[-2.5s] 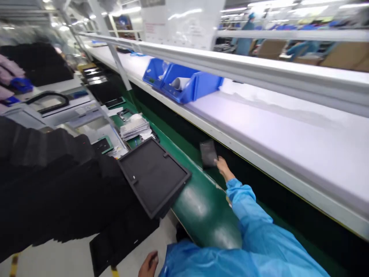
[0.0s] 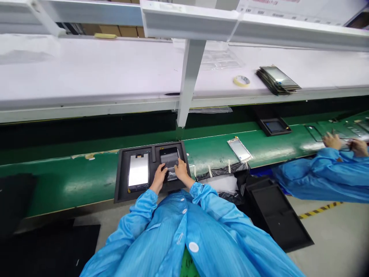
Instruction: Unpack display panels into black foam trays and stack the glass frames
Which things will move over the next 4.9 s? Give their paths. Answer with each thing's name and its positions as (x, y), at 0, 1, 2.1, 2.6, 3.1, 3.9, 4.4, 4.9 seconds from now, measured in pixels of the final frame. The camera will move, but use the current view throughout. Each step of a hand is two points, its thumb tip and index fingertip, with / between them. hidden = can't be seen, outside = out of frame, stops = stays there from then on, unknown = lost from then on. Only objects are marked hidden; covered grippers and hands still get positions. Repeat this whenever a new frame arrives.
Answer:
black display panel: (170, 162) (176, 167) stops
gold-edged glass frame: (240, 150) (240, 150) (245, 153) (238, 156) (236, 158) (242, 171) (247, 189) (248, 196)
left hand: (166, 167)/(165, 163) (187, 182)/(177, 175) (235, 202)/(226, 197) (236, 207)/(228, 202) (235, 209)/(227, 204) (248, 181)/(241, 177) (244, 188)/(250, 188) unknown
right hand: (176, 165)/(178, 159) (239, 163)/(240, 155) (244, 162)/(242, 155) (239, 165)/(242, 157) (239, 170)/(240, 158) (252, 186)/(247, 176) (256, 220)/(249, 197) (252, 221)/(251, 217)

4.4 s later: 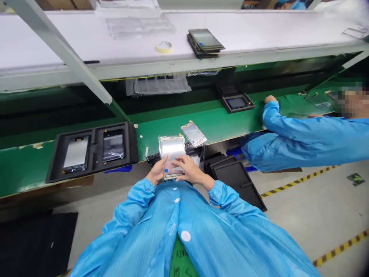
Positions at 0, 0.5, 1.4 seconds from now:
gold-edged glass frame: (172, 156) (173, 163) (182, 178)
clear protective film: (172, 154) (172, 160) (191, 160)
right hand: (175, 183)/(172, 163) (173, 184)/(174, 182) (205, 155)/(202, 153)

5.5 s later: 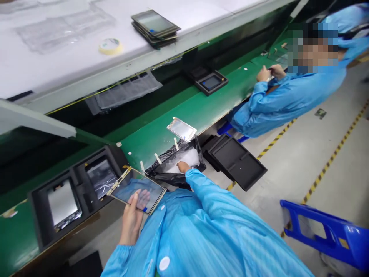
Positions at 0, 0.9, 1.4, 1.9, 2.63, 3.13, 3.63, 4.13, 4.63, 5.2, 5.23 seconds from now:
gold-edged glass frame: (137, 191) (171, 123) (167, 10) (158, 16) (156, 18) stops
gold-edged glass frame: (182, 129) (182, 129) (182, 129) (182, 129) (182, 129) (182, 129) (166, 148) (140, 180) (123, 206) (130, 219) (131, 219)
clear protective film: hidden hidden hidden hidden hidden hidden hidden (142, 174) (127, 195) (156, 155) (152, 156)
left hand: (139, 192)/(141, 190) (158, 168)/(165, 163) (154, 178)/(158, 174) (152, 183)/(155, 180) (160, 178)/(162, 174) (156, 189)/(157, 185) (159, 181)/(161, 176) (143, 177)/(150, 171) (119, 207)/(132, 188) (130, 227)/(138, 202) (131, 227)/(139, 202)
right hand: (176, 166)/(175, 166) (184, 127)/(184, 118) (177, 15)/(178, 15) (165, 12)/(170, 15) (183, 117)/(180, 109) (187, 141)/(184, 130) unknown

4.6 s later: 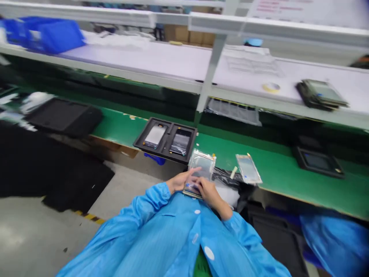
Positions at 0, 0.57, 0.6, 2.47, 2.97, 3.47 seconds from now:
gold-edged glass frame: (199, 174) (202, 186) (203, 186) hidden (244, 183) (220, 175)
clear protective film: (201, 171) (250, 170) (248, 168) (218, 197) (223, 193) hidden
left hand: (195, 172)/(202, 170) (195, 190)/(202, 182) (195, 190)/(203, 183) unknown
right hand: (197, 185)/(197, 187) (256, 178)/(253, 175) (250, 178)/(246, 176) (223, 192)/(224, 193) (230, 196)/(228, 198) (232, 193)/(231, 190)

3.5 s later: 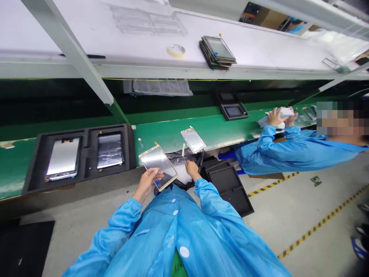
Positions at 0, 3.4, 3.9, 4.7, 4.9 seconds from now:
gold-edged glass frame: (158, 167) (222, 51) stops
gold-edged glass frame: (193, 140) hidden (185, 156) (191, 169) (195, 172)
clear protective film: hidden hidden (184, 155) (188, 166) (192, 168)
left hand: (159, 170)/(159, 170) (183, 165)/(179, 162) (184, 157)/(187, 153) (191, 170)/(191, 163) (197, 181)/(193, 165)

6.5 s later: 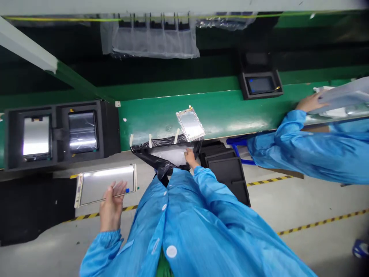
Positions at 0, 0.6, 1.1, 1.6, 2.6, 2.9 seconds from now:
gold-edged glass frame: (107, 185) (147, 187) (150, 182) (153, 175) outside hidden
clear protective film: (178, 157) (170, 154) (170, 153) hidden hidden hidden
left hand: (113, 186)/(118, 182) (145, 187)/(147, 187) unknown
right hand: (185, 154)/(184, 150) (176, 156)/(174, 151) (172, 159)/(168, 158) (186, 147)/(185, 147) outside unknown

